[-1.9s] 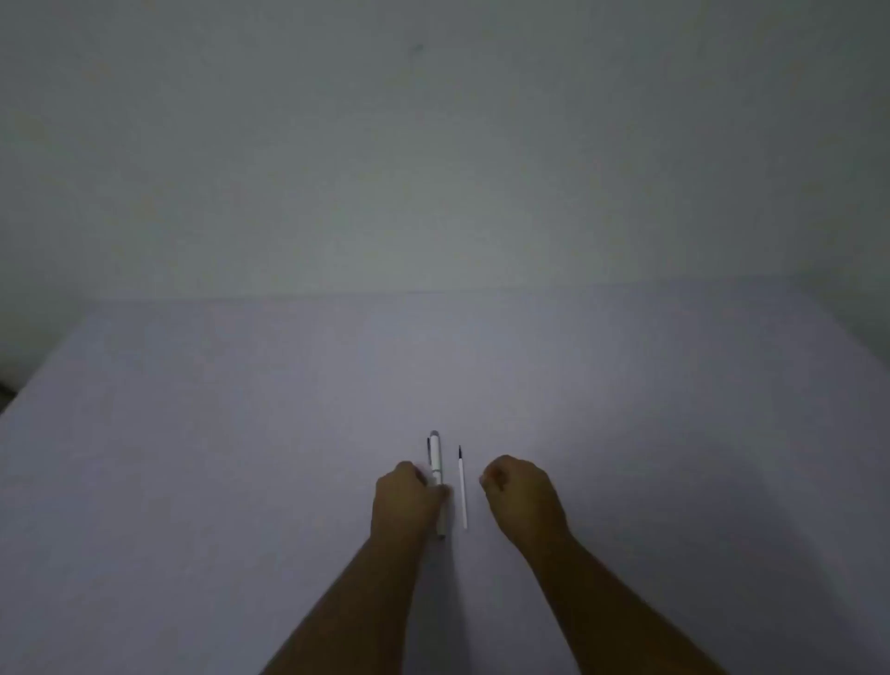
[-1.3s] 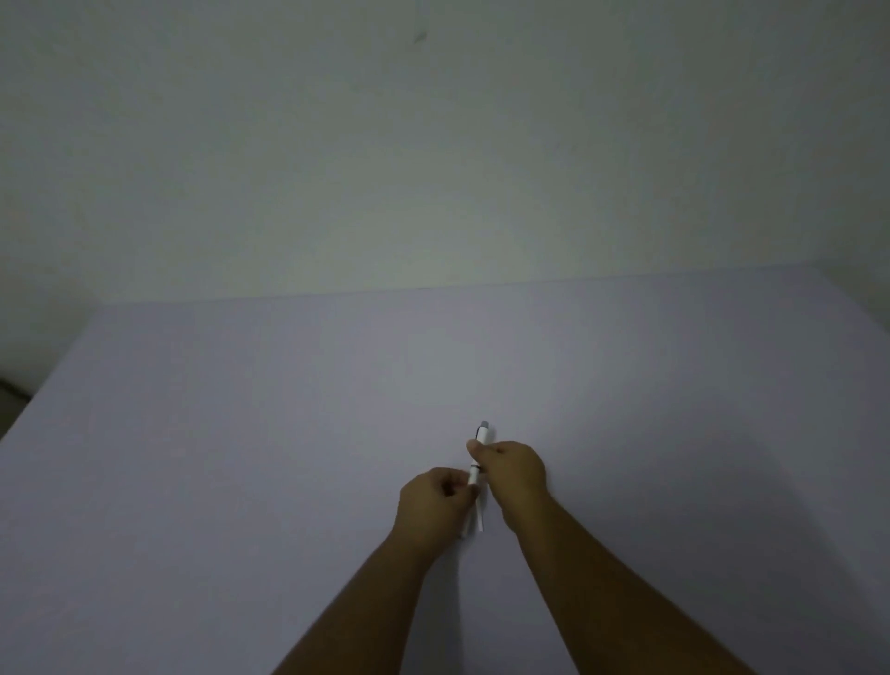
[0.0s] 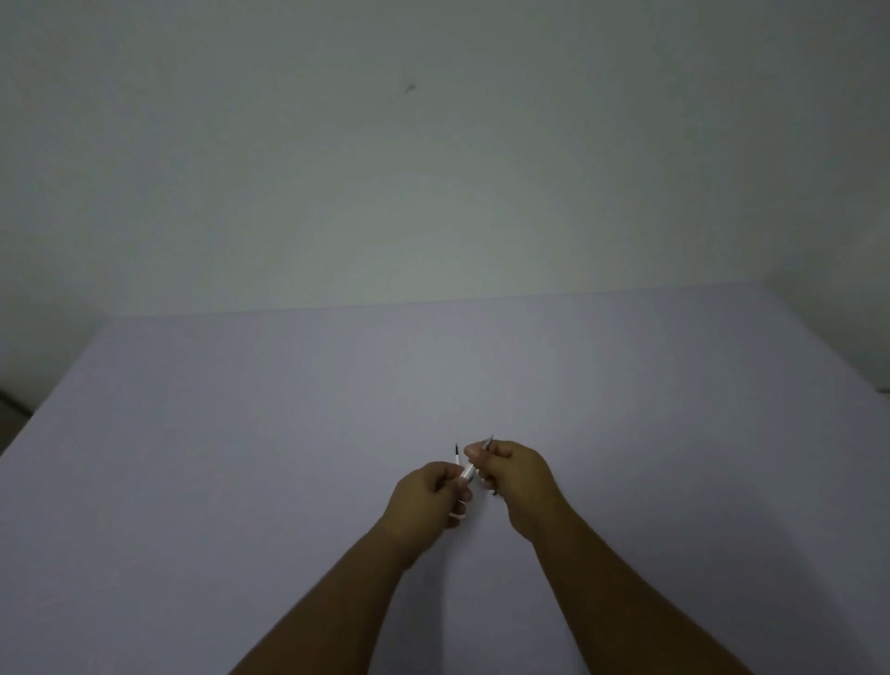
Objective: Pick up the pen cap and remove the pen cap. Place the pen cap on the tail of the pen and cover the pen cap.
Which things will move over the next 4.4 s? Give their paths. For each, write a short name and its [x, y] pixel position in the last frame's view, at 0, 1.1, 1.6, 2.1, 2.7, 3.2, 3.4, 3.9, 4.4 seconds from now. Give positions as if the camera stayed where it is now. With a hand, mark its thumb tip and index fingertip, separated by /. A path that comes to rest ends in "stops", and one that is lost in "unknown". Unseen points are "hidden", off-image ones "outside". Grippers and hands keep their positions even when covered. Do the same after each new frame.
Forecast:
silver pen grip section: [483, 452] [486, 458] [492, 453] [491, 453] [494, 453] [498, 427] [525, 405] [505, 484] [496, 485]
left hand: [460, 477]/[472, 480] [457, 470]/[468, 484] [458, 470]/[470, 485] [457, 470]/[469, 487] [459, 471]/[470, 483] [456, 466]/[479, 453] [446, 477]/[471, 465] [445, 495]/[463, 481] [447, 494]/[465, 480]
right hand: [470, 450]/[467, 459] [481, 443]/[480, 456] [482, 445]/[482, 442] [487, 451]/[481, 441] [492, 457]/[486, 430] [492, 425]/[502, 402] [520, 402]/[533, 393] [508, 482]/[504, 475] [502, 481]/[506, 470]

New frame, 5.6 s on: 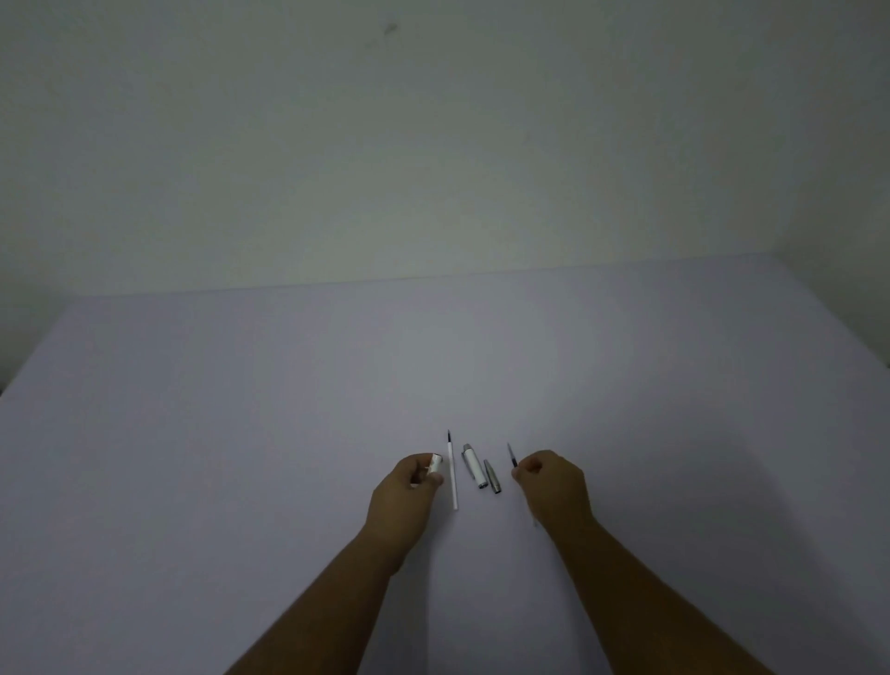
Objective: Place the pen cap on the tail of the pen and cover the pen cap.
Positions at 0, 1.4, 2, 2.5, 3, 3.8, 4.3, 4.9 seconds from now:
white pen barrel: [432, 468] [421, 478] [454, 475] [445, 478] [445, 482] [463, 485] [466, 493] [465, 503]
silver pen grip section: [492, 476] [492, 476] [492, 476] [492, 476] [491, 426] [476, 456] [483, 467] [482, 477]
white pen refill: [452, 472] [450, 438] [472, 449] [453, 446] [458, 452] hidden hidden hidden
left hand: [436, 471]/[438, 456] [424, 480]/[425, 471] [457, 479]/[460, 470] [455, 476]/[455, 457] [452, 483]/[453, 464] [465, 487]/[466, 475] [471, 495]/[471, 487] [470, 510]/[471, 503]
right hand: [517, 468]/[522, 471] [453, 424]/[448, 438] [491, 420]/[489, 430] [501, 458]/[503, 465] [495, 423]/[490, 434] [477, 455]/[466, 445] [461, 453]/[486, 475] [463, 461]/[480, 481]

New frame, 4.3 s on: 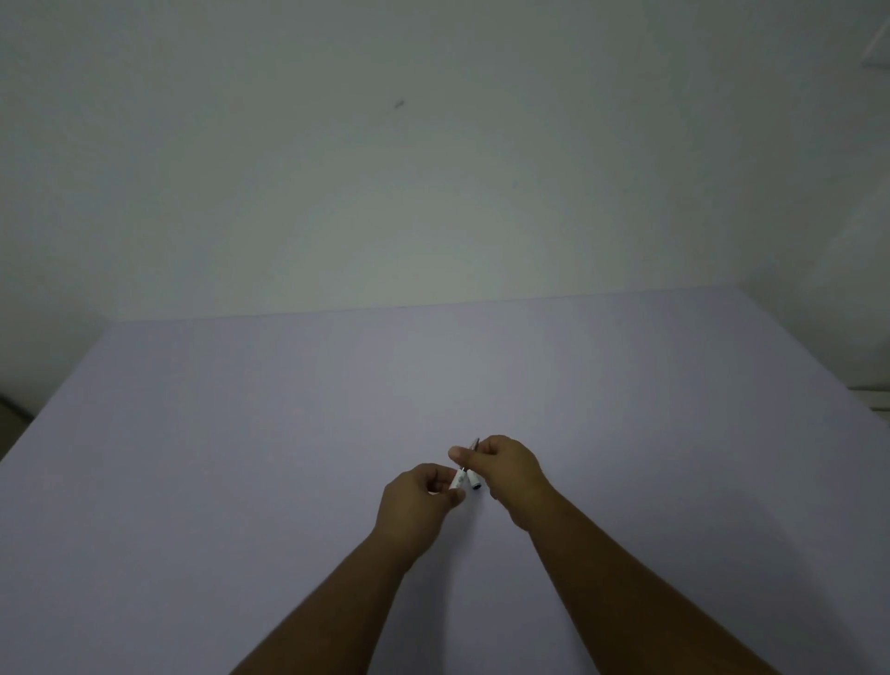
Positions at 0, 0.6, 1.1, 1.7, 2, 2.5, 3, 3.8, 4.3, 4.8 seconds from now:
white pen barrel: [456, 482] [455, 488] [454, 484] [457, 488] [456, 486] [452, 472] [445, 470] [428, 512] [445, 511] [452, 513]
white pen cap: [473, 479] [473, 479] [473, 479] [473, 479] [473, 479] [473, 479] [473, 479] [463, 444] [458, 455] [458, 459]
silver pen grip section: [470, 455] [469, 463] [469, 458] [472, 464] [471, 461] [467, 449] [458, 445] [437, 462] hidden hidden
left hand: [461, 483]/[461, 477] [459, 494]/[460, 488] [461, 492]/[461, 486] [464, 496]/[465, 490] [463, 494]/[464, 488] [455, 476]/[454, 469] [445, 467]/[445, 461] [441, 501]/[441, 491] [455, 498]/[455, 496] [461, 498]/[459, 493]
right hand: [452, 446]/[473, 465] [454, 452]/[468, 469] [457, 446]/[456, 456] [461, 452]/[460, 462] [462, 453]/[461, 461] [461, 442]/[464, 453] [452, 444]/[452, 445] [456, 425]/[452, 445] [450, 446]/[452, 453] [492, 440]/[484, 444]

